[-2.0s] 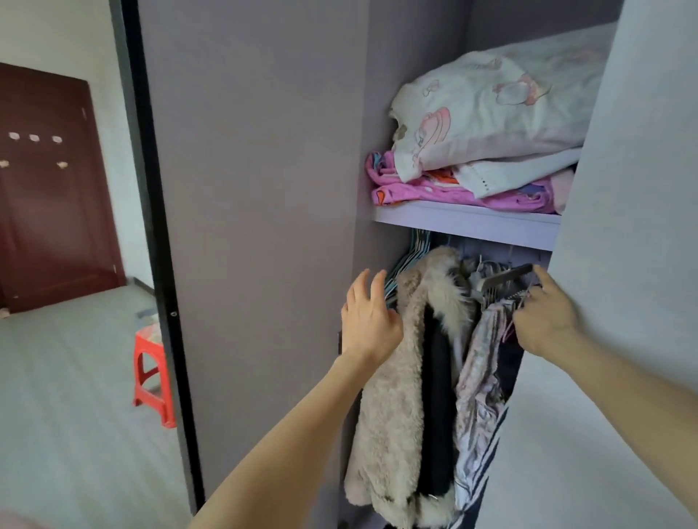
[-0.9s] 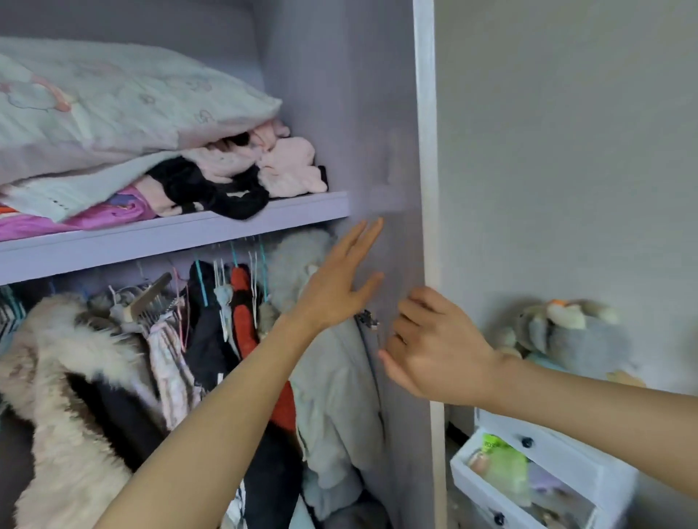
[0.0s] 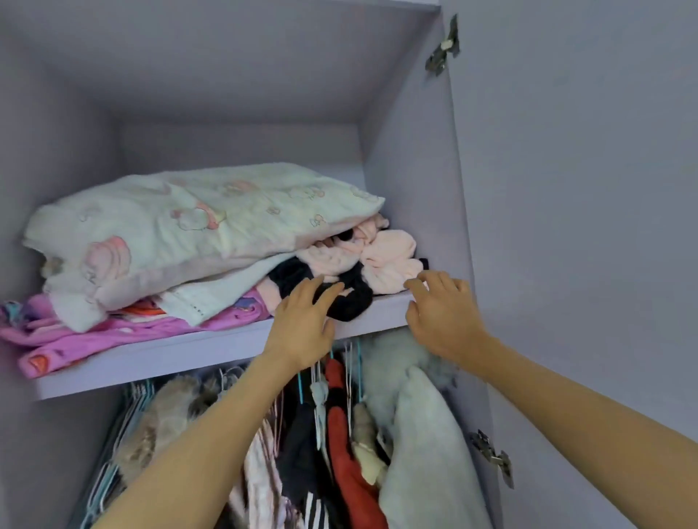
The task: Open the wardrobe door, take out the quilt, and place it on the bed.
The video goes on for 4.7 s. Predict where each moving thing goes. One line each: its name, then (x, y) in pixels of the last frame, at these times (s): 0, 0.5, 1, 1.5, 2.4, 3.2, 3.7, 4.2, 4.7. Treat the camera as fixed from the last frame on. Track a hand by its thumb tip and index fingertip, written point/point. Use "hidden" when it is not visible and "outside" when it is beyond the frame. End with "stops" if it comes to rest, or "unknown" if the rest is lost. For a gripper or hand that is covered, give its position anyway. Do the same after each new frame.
pale pink strawberry pillow (quilt): (202, 235) (244, 208) (270, 190) (192, 156) hidden hidden hidden hidden hidden
grey wardrobe door with black edge handle: outside outside outside outside outside outside outside (148, 425) (145, 401)
left hand: (329, 317)/(337, 278) (223, 249)/(203, 192) (194, 170)/(189, 171) outside unknown
right hand: (419, 312)/(414, 294) (298, 234)/(293, 198) (293, 189)/(285, 178) (225, 33)/(207, 36) unknown

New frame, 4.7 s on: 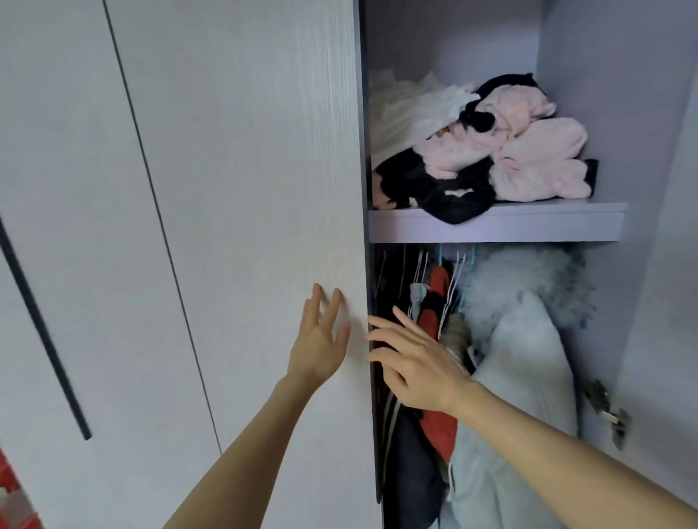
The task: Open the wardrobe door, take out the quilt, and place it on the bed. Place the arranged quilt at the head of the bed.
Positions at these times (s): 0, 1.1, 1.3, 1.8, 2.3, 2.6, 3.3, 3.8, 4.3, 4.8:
plain light grey wardrobe door: (665, 349) (665, 349) outside (644, 330) (523, 265) (522, 238) (523, 256) (523, 256) (523, 256) hidden
left hand: (347, 318)/(336, 284) outside outside (560, 372)/(576, 289) (363, 317)/(370, 265) (366, 291)/(359, 258) (375, 293)/(365, 257) (318, 351)/(312, 320) outside unknown

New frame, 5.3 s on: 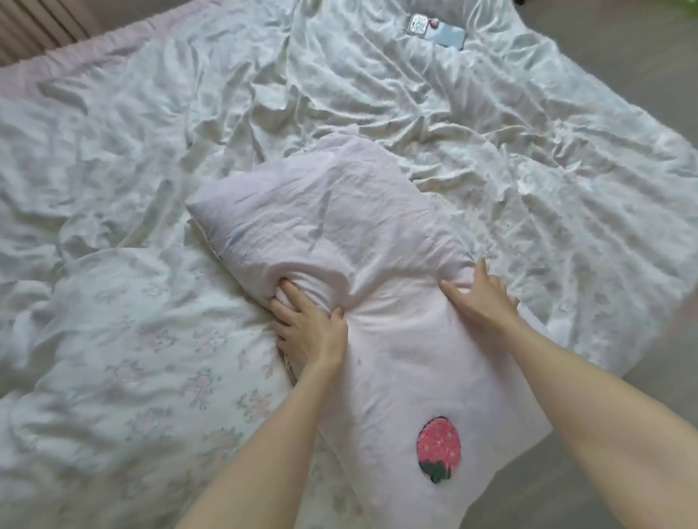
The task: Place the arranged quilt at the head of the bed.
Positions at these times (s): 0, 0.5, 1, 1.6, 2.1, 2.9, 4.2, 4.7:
pale pink strawberry pillow (quilt): (376, 322) (338, 350) outside outside outside outside outside outside
left hand: (338, 307)/(280, 283) (186, 328)/(175, 279) outside outside outside outside outside outside
right hand: (442, 283)/(480, 260) (435, 249)/(437, 252) outside outside outside outside outside outside

